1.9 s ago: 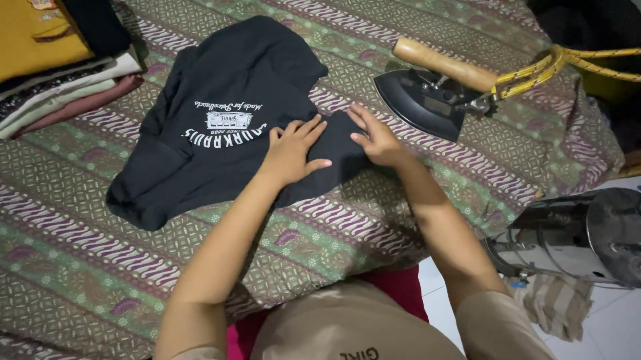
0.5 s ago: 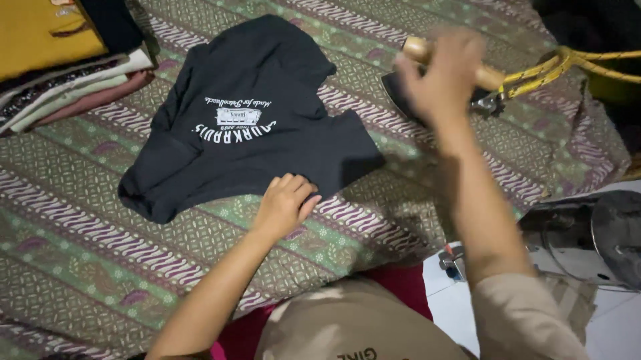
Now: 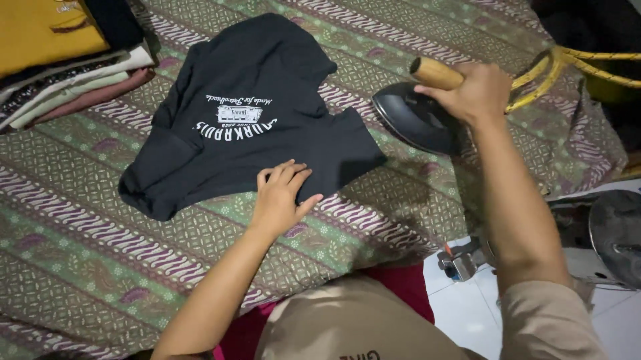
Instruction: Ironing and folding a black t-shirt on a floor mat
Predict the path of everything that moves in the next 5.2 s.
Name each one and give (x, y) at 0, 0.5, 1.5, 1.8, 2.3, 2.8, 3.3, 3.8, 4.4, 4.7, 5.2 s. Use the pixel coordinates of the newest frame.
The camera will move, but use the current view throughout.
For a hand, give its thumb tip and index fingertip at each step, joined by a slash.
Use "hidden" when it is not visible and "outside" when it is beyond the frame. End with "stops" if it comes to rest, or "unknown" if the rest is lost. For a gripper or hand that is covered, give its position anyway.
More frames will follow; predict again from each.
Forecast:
steam iron with wooden handle: (436, 108) (375, 146) (375, 147) (383, 128) (374, 132) (358, 171) (380, 125) (376, 147) (358, 169) (384, 127) (431, 103)
left hand: (320, 197)/(308, 171) (293, 207)/(292, 192) (285, 215)/(281, 200) (281, 208)/(280, 201) (282, 209)/(276, 203) (256, 189)/(263, 191) (280, 202)/(267, 198) (264, 182)/(265, 179) (224, 176)/(200, 160) (173, 180)/(138, 166) (161, 218)/(136, 194)
right hand: (419, 90)/(457, 83) (364, 151)/(373, 122) (363, 141)/(388, 128) (382, 110)/(403, 101) (361, 128)/(393, 110) (352, 169)/(366, 155) (381, 106)/(397, 98) (370, 145)/(388, 133) (354, 157)/(368, 148) (383, 106)/(402, 99) (438, 76)/(453, 71)

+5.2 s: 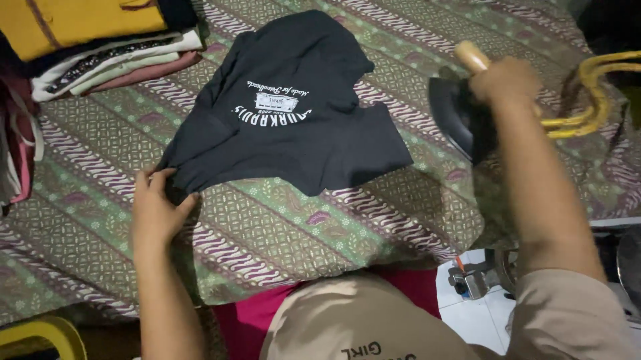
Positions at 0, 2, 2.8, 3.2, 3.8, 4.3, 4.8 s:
black t-shirt: (282, 112) (368, 101) (310, 124) (304, 153) (310, 170) (311, 158) (314, 154)
steam iron with wooden handle: (473, 110) (517, 105) stops
left hand: (194, 200)/(172, 174) (356, 180)/(345, 161) (279, 206)/(256, 190) (226, 248)/(210, 210) (211, 146)/(199, 153) (198, 123)/(188, 115) (226, 74)/(211, 77)
right hand: (481, 83)/(497, 79) (234, 27)/(230, 18) (412, 109)/(432, 106) (430, 173)/(437, 147) (349, 157)/(357, 119) (384, 49)/(386, 40) (367, 53)/(372, 45)

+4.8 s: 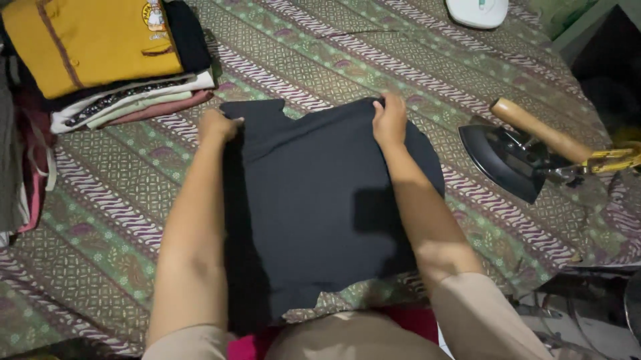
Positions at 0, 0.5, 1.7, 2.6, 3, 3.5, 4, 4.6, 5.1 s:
black t-shirt: (320, 198) (322, 199) (323, 207) (330, 212) (329, 210) (327, 215) (327, 209) (322, 211) (319, 212)
left hand: (238, 117)/(223, 120) (230, 108)/(219, 91) (255, 183)/(237, 153) (271, 271)/(258, 228) (296, 301)/(289, 258) (297, 308)/(291, 263) outside/(270, 332) (236, 332)/(252, 323) (230, 352)/(240, 332)
right hand: (376, 104)/(381, 96) (382, 98)/(389, 95) (381, 148)/(392, 118) (465, 172)/(463, 169) (442, 169)/(448, 175) (449, 174)/(461, 169) (430, 305)/(431, 272) (436, 287)/(431, 272) (314, 342)/(306, 331)

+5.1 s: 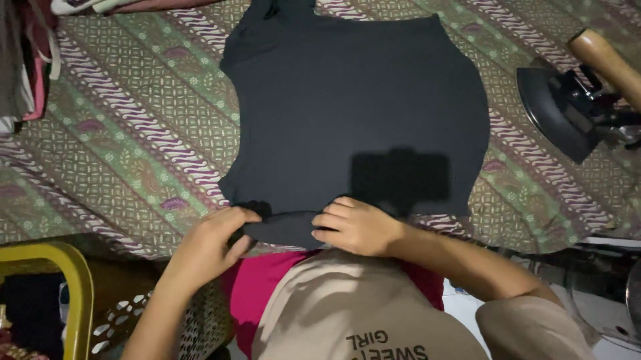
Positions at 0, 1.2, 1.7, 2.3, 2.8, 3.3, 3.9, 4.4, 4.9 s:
left hand: (244, 242)/(255, 225) (294, 175)/(275, 125) (274, 70)/(246, 42) (268, 60)/(250, 35) (259, 43)/(237, 33) (253, 45)/(242, 31) (265, 57)/(238, 27) (259, 58)/(233, 34) (288, 79)/(276, 51)
right hand: (326, 243)/(319, 234) (417, 102)/(440, 68) (400, 43)/(421, 22) outside outside outside (255, 41)/outside (392, 58)/(407, 26) (409, 49)/(431, 23)

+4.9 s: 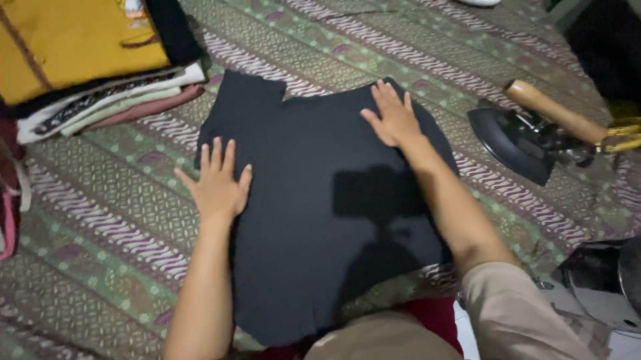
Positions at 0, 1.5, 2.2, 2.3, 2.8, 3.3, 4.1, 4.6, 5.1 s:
black t-shirt: (322, 198) (326, 189) (337, 191) (335, 188) (319, 189) (314, 192) (319, 187) (329, 192) (329, 201)
left hand: (251, 170)/(234, 146) (437, 257)/(449, 232) (460, 265)/(471, 242) (456, 267)/(465, 239) (439, 253)/(439, 211) (443, 271)/(450, 238) (450, 259)/(445, 254) (448, 264)/(446, 225) (417, 250)/(421, 214)
right hand: (357, 118)/(370, 91) (501, 104)/(540, 102) (492, 103)/(535, 103) (494, 101)/(538, 102) (402, 88)/(402, 93) (370, 85)/(379, 79) (410, 113)/(431, 110) (484, 84)/(525, 68) (493, 105)/(530, 106)

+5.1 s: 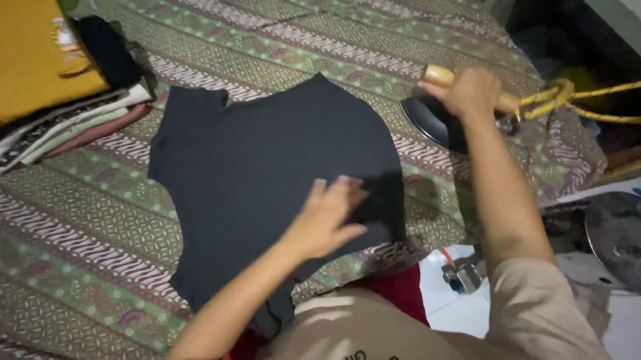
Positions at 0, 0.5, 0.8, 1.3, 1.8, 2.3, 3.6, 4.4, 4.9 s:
steam iron with wooden handle: (451, 115) (383, 119) (329, 133) (329, 133) (323, 112) (276, 119) (292, 131) (184, 169) (306, 140)
left hand: (357, 230)/(359, 196) (205, 193)/(187, 176) (193, 202)/(175, 184) (192, 198)/(175, 181) (185, 196)/(171, 181) (181, 194)/(169, 181) (177, 192)/(152, 185) (109, 203)/(95, 193) (158, 199)/(152, 203)
right hand: (423, 88)/(459, 85) (358, 85)/(388, 78) (290, 120)/(315, 104) (296, 123)/(332, 106) (294, 98)/(326, 81) (241, 104)/(274, 86) (261, 124)/(292, 102) (151, 156)/(171, 138) (281, 124)/(313, 109)

